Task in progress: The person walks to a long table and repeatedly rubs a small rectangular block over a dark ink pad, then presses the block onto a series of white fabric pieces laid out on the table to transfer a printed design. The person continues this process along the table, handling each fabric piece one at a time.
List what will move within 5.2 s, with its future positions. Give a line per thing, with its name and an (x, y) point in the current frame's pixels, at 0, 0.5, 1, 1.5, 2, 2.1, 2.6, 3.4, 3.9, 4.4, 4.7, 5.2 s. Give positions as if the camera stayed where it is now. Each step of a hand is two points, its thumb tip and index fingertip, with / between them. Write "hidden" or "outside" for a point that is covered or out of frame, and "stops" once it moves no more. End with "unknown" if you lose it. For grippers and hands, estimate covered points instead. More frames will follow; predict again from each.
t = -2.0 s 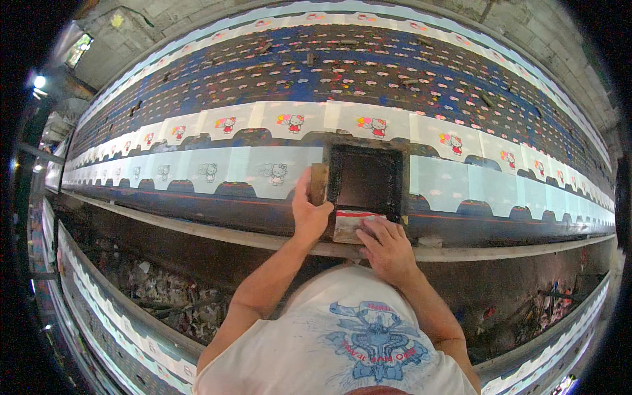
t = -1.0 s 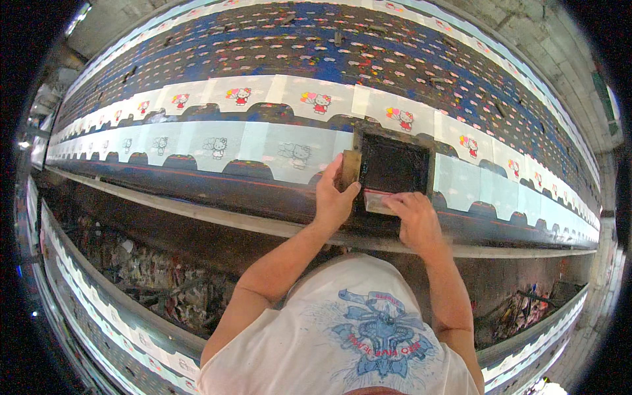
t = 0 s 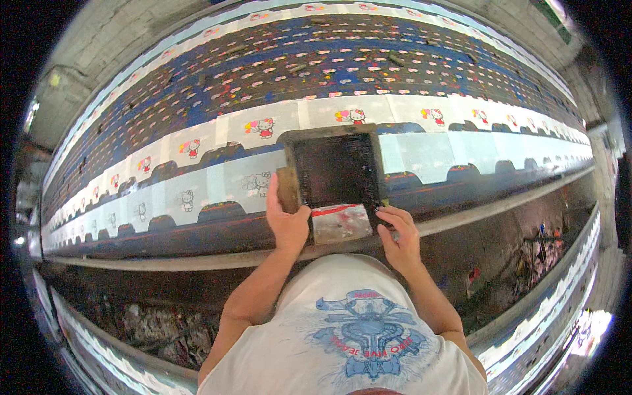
wooden screen-printing frame with black ink: (336, 184) (352, 181) (352, 182) (351, 184) (347, 184) (347, 182) (415, 172) (434, 171) stops
small squeegee with red stripe: (341, 222) (351, 220) (344, 155) (345, 180) (349, 222) (355, 222) (431, 205) (431, 168) (423, 142) (431, 185) (433, 204) (439, 203)
left hand: (303, 206)/(274, 173) (317, 204)/(290, 173) (320, 204)/(292, 173) (317, 199)/(292, 176) (314, 204)/(287, 172) (315, 205)/(286, 172) (393, 193)/(370, 158) (417, 187)/(405, 154) (575, 283)/(592, 272) (501, 276)/(515, 261) (404, 186)/(382, 160) (405, 189)/(383, 157)
right hand: (379, 228)/(378, 214) (366, 233)/(355, 218) (366, 155)/(351, 148) (368, 187)/(348, 174) (370, 236)/(361, 219) (384, 228)/(382, 211) (456, 210)/(459, 196) (448, 169)/(438, 164) (443, 148)/(427, 137) (447, 191)/(436, 181) (445, 217)/(437, 202) (467, 208)/(467, 194)

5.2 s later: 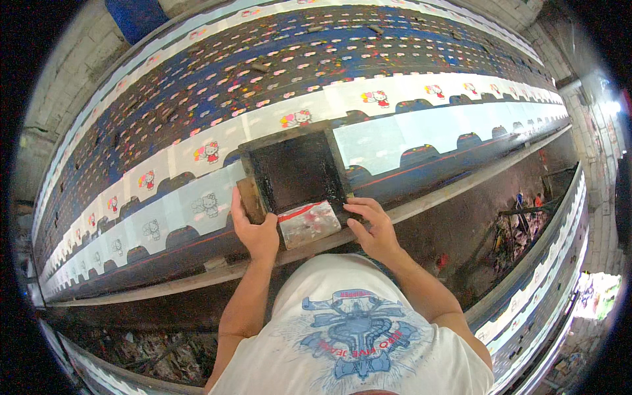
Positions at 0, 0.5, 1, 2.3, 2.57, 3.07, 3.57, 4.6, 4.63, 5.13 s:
wooden screen-printing frame with black ink: (296, 184) (377, 159) (379, 159) (381, 159) (407, 149) (448, 143) (438, 143) (439, 148) (440, 147) (452, 138)
small squeegee with red stripe: (309, 223) (387, 195) (389, 189) (391, 195) (417, 185) (455, 170) (451, 161) (451, 171) (451, 171) (459, 169)
left hand: (269, 213)/(237, 186) (346, 185)/(315, 158) (349, 184)/(319, 159) (349, 184)/(318, 157) (377, 175)/(348, 148) (421, 159)/(395, 135) (418, 159)/(394, 136) (419, 157)/(396, 140) (420, 157)/(397, 140) (430, 157)/(410, 130)
right hand: (350, 222)/(348, 206) (415, 200)/(413, 186) (405, 190)/(394, 181) (412, 204)/(408, 186) (447, 183)/(446, 170) (469, 183)/(469, 170) (463, 160)/(454, 154) (464, 177)/(454, 164) (464, 179)/(455, 166) (479, 170)/(479, 158)

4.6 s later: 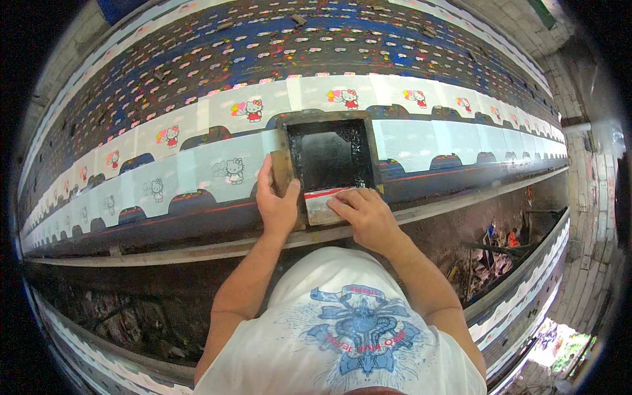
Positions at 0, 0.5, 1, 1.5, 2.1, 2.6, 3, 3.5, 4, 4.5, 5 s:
wooden screen-printing frame with black ink: (330, 171) (344, 161) (413, 156) (407, 155) (410, 155) (410, 155) (418, 155) (465, 152) stops
small squeegee with red stripe: (329, 206) (348, 203) (415, 190) (416, 186) (411, 135) (417, 188) (423, 190) (467, 181) (470, 179) (463, 127) (468, 168)
left hand: (295, 181)/(270, 156) (309, 183)/(278, 148) (380, 171)/(356, 139) (381, 171)/(355, 139) (380, 162)/(357, 140) (384, 164)/(359, 140) (389, 172)/(365, 138) (442, 166)/(426, 136) (443, 165)/(426, 137) stops
right hand: (352, 218)/(332, 201) (385, 208)/(388, 193) (436, 201)/(439, 189) (431, 193)/(422, 181) (427, 145)/(414, 135) (429, 200)/(420, 186) (449, 192)/(451, 180) (482, 188)/(484, 179) (478, 185)/(473, 176) (473, 132)/(466, 125) (478, 176)/(471, 165)

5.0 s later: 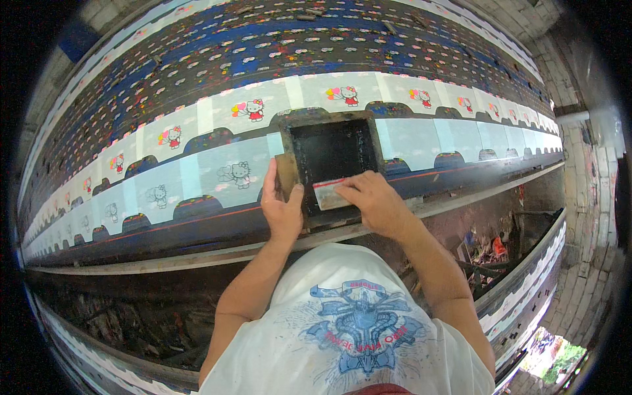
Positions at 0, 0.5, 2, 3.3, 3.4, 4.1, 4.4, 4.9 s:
wooden screen-printing frame with black ink: (334, 170) (337, 169) (414, 155) (433, 152) (446, 151) (464, 152) stops
small squeegee with red stripe: (337, 194) (347, 210) (413, 131) (438, 188) (450, 185) (472, 179) (470, 160) (466, 138)
left hand: (300, 187)/(273, 159) (302, 193)/(269, 158) (380, 163)/(362, 139) (408, 171)/(388, 137) (421, 168)/(403, 135) (446, 163)/(430, 135) stops
right hand: (360, 202)/(340, 189) (380, 216)/(382, 198) (428, 135)/(417, 127) (459, 192)/(459, 179) (466, 190)/(468, 178) (477, 190)/(476, 178) (480, 160)/(472, 154) (476, 143)/(467, 135)

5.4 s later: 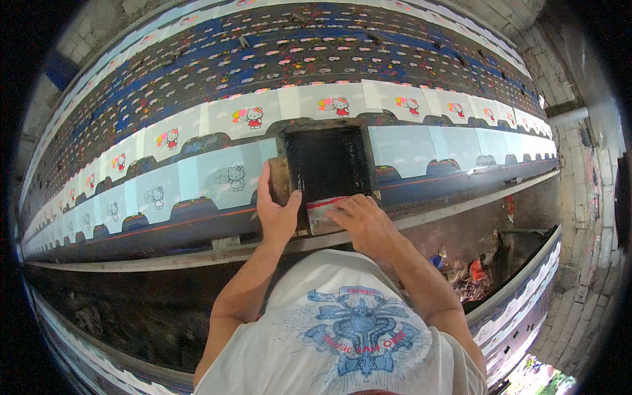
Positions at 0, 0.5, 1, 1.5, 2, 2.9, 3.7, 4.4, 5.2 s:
wooden screen-printing frame with black ink: (327, 178) (365, 167) (412, 167) (406, 164) (408, 165) (411, 164) (461, 159) stops
small squeegee with red stripe: (331, 215) (372, 208) (415, 199) (411, 166) (405, 139) (417, 200) (469, 187) (462, 136) (470, 186)
left hand: (294, 192)/(267, 163) (328, 192)/(301, 157) (380, 182)/(356, 150) (375, 176)/(354, 149) (376, 175)/(356, 149) (379, 184)/(354, 151) (442, 172)/(427, 144) (443, 166)/(429, 144) (443, 172)/(428, 145)
right hand: (346, 228)/(330, 212) (401, 216)/(404, 200) (428, 218)/(428, 201) (430, 165)/(417, 156) (425, 143)/(408, 134) (438, 203)/(441, 186) (473, 203)/(475, 188) (472, 141)/(462, 132) (476, 199)/(474, 184)

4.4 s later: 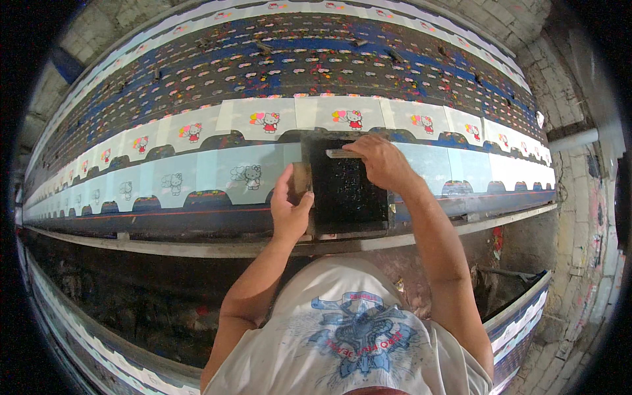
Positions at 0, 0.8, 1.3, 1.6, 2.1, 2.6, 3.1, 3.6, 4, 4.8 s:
wooden screen-printing frame with black ink: (348, 184) (346, 186) (403, 181) (428, 183) (425, 182) (428, 182) (426, 185) (456, 179) (478, 182) (476, 182)
small squeegee with red stripe: (347, 153) (346, 223) (406, 219) (429, 215) (430, 203) (425, 164) (427, 215) (458, 211) (480, 208) (476, 157)
left hand: (310, 193)/(292, 165) (312, 200)/(288, 166) (370, 197)/(349, 163) (396, 196)/(377, 163) (397, 191)/(378, 163) (397, 188)/(382, 160) (400, 192)/(382, 162) (431, 193)/(417, 161) (455, 192)/(443, 163) (456, 184)/(446, 160)
right hand: (367, 160)/(347, 148) (358, 241)/(352, 221) (429, 229)/(433, 214) (444, 229)/(447, 217) (443, 208)/(433, 196) (442, 172)/(427, 160) (437, 230)/(428, 214) (474, 219)/(477, 207) (488, 222)/(492, 210) (487, 163)/(480, 153)

